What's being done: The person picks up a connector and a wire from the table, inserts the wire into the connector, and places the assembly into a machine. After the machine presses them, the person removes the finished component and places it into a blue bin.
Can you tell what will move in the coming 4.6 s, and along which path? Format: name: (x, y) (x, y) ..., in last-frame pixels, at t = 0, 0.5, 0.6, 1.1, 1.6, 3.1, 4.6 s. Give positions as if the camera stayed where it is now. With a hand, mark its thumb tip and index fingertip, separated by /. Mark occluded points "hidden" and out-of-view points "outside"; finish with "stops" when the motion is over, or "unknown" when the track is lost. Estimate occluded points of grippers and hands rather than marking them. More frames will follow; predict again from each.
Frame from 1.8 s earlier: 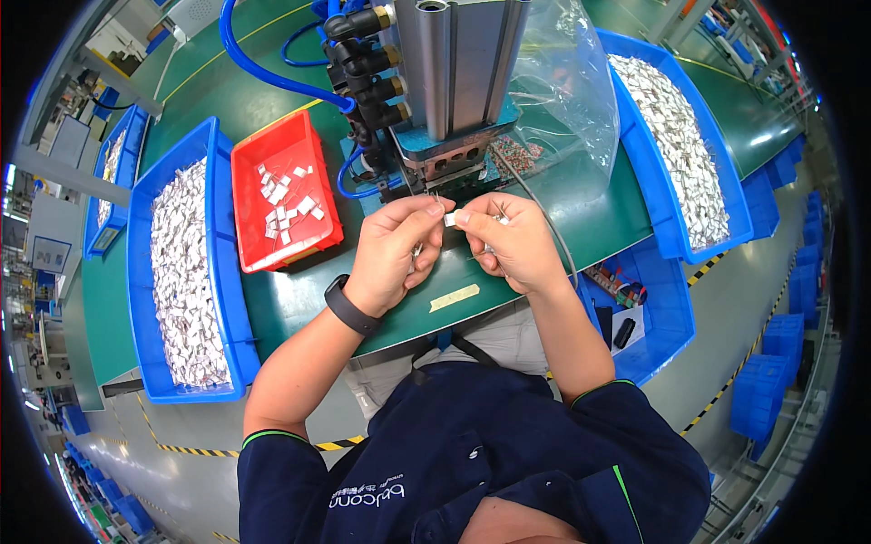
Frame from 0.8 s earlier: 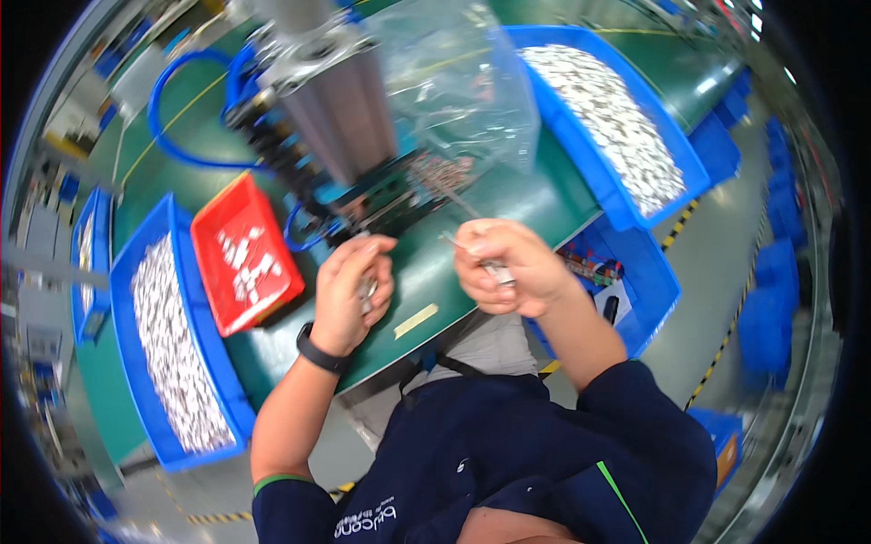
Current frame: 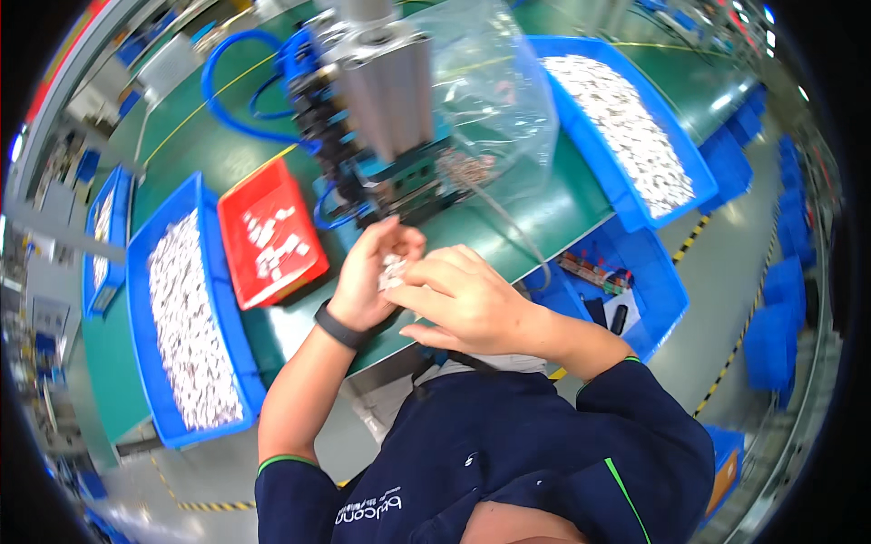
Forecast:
handful of white wired connectors: (392, 272) (401, 261) (403, 258) (409, 261) (396, 267) hidden (401, 293)
white connector with wire: hidden hidden hidden (420, 312) (419, 311) (422, 254) (434, 226)
left hand: (387, 218)/(413, 240) (386, 224)/(421, 231) (389, 222)/(425, 228) (408, 232)/(420, 233) (401, 235)/(411, 228) (402, 232)/(413, 239) (423, 251)/(432, 242)
right hand: (422, 321)/(403, 290) (416, 281)/(406, 267) (417, 267)/(414, 255) (427, 213)/(425, 218) (428, 320)/(426, 302) (429, 245)/(431, 256) (435, 211)/(438, 217)

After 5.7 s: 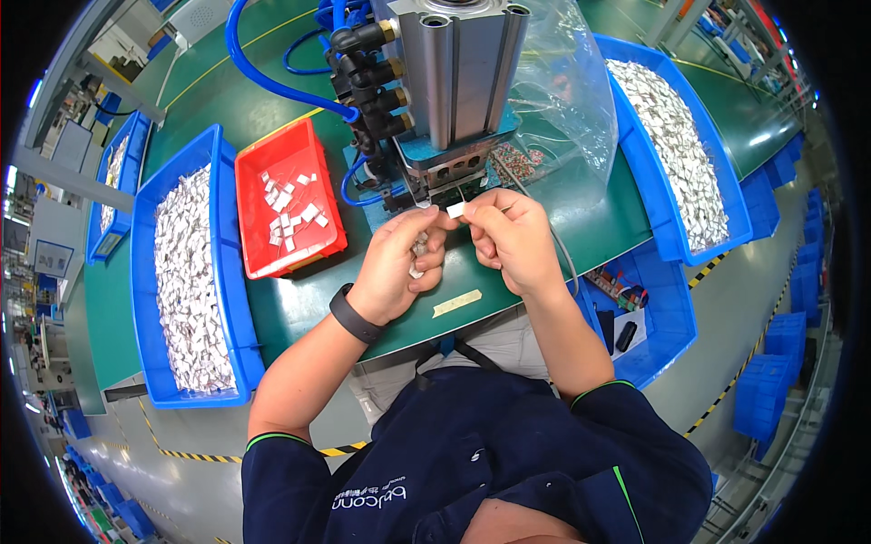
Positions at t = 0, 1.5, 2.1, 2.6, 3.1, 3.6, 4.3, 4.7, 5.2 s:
handful of white wired connectors: (418, 253) (408, 236) (421, 270) (428, 274) hidden hidden hidden hidden hidden
white connector with wire: hidden hidden hidden hidden (480, 209) (457, 230) (462, 199) (463, 200) (456, 220)
left hand: (428, 211)/(447, 226) (436, 221)/(442, 224) (425, 201)/(467, 225) (441, 215)/(466, 218) (451, 229)/(461, 216) (437, 216)/(447, 214) stops
right hand: (469, 208)/(469, 216) (463, 214)/(463, 214) (435, 257)/(437, 249) (441, 251)/(448, 239) (479, 212)/(481, 211) (466, 226)/(468, 234) (472, 195)/(477, 210) (471, 195)/(472, 205) (465, 218)/(466, 220)

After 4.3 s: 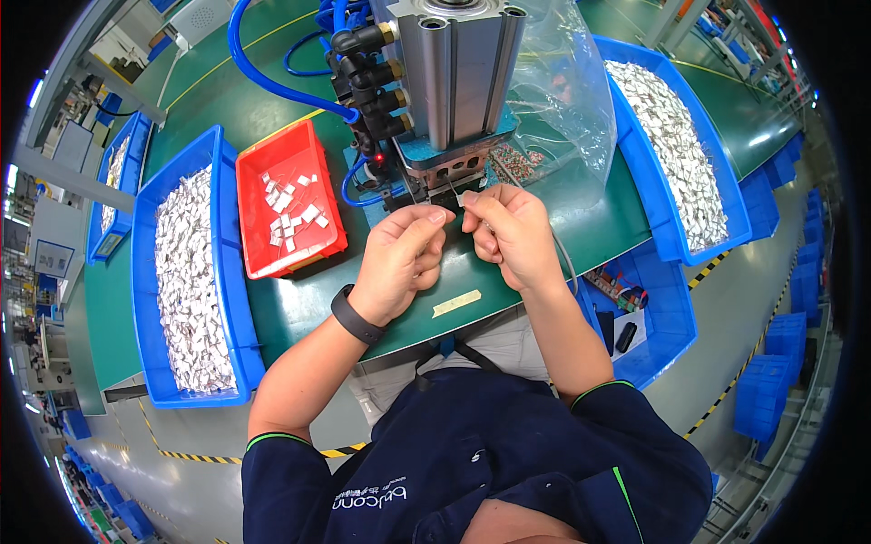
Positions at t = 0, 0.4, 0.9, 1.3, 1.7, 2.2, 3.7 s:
white connector with wire: (461, 200) (462, 200) (456, 220) (482, 247) hidden hidden hidden
left hand: (434, 216)/(446, 218) (435, 217)/(447, 219) (437, 216)/(447, 215) (411, 199)/(448, 213) (422, 205)/(459, 216) (440, 219)/(448, 219) (432, 215)/(442, 223)
right hand: (472, 195)/(477, 210) (470, 195)/(472, 206) (464, 218)/(465, 220) (466, 225)/(460, 225) (444, 262)/(446, 248) (460, 225)/(461, 227) (463, 201)/(464, 209)

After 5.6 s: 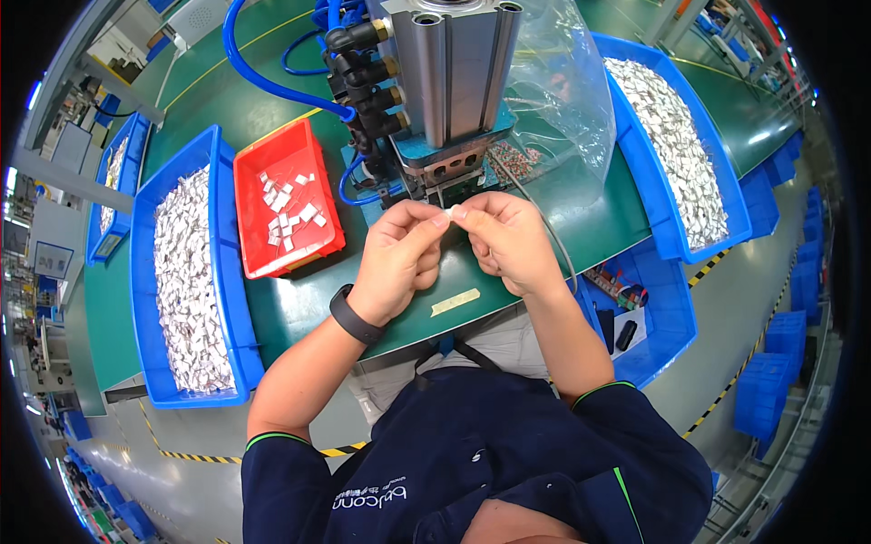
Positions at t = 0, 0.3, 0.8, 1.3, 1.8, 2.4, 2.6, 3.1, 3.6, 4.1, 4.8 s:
white connector with wire: (450, 212) (460, 202) (460, 198) (453, 218) (446, 215) hidden hidden hidden hidden hidden hidden
white connector with wire: hidden hidden hidden hidden hidden hidden hidden (452, 233) (446, 244) (449, 220) (446, 204)
white connector with wire: hidden hidden hidden hidden hidden (453, 269) (444, 274) (499, 216) (490, 231) (496, 209) (492, 197)
left hand: (434, 220)/(437, 220) (435, 221)/(439, 221) (434, 220)/(438, 222) (435, 219)/(442, 221) (428, 214)/(439, 216) (415, 197)/(453, 218) (424, 204)/(462, 232) (437, 216)/(450, 215) (435, 219)/(443, 220) (429, 217)/(437, 220) unknown
right hand: (461, 211)/(461, 219) (468, 195)/(477, 207) (469, 191)/(479, 205) (461, 210)/(472, 222) (459, 214)/(464, 220) (427, 270)/(426, 256) (430, 275)/(436, 262) (463, 211)/(463, 225) (455, 232)/(453, 244) (461, 213)/(468, 222) (459, 196)/(465, 207)

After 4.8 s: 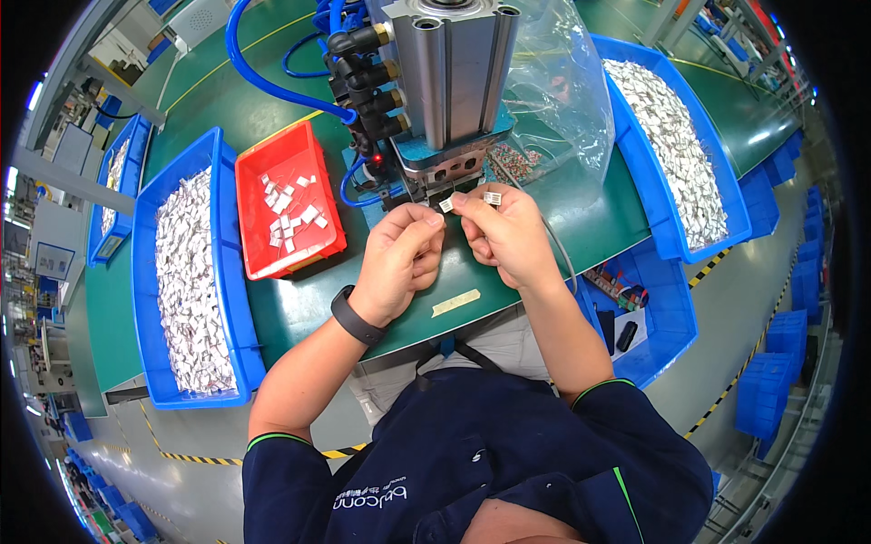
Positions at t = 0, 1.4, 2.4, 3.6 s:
white connector with wire: (493, 199) (494, 220) (516, 214) hidden
white connector with wire: hidden hidden (459, 237) (463, 198)
right hand: (460, 198)/(465, 208) (468, 222)/(466, 232) (474, 214)/(473, 217) (475, 192)/(480, 203)

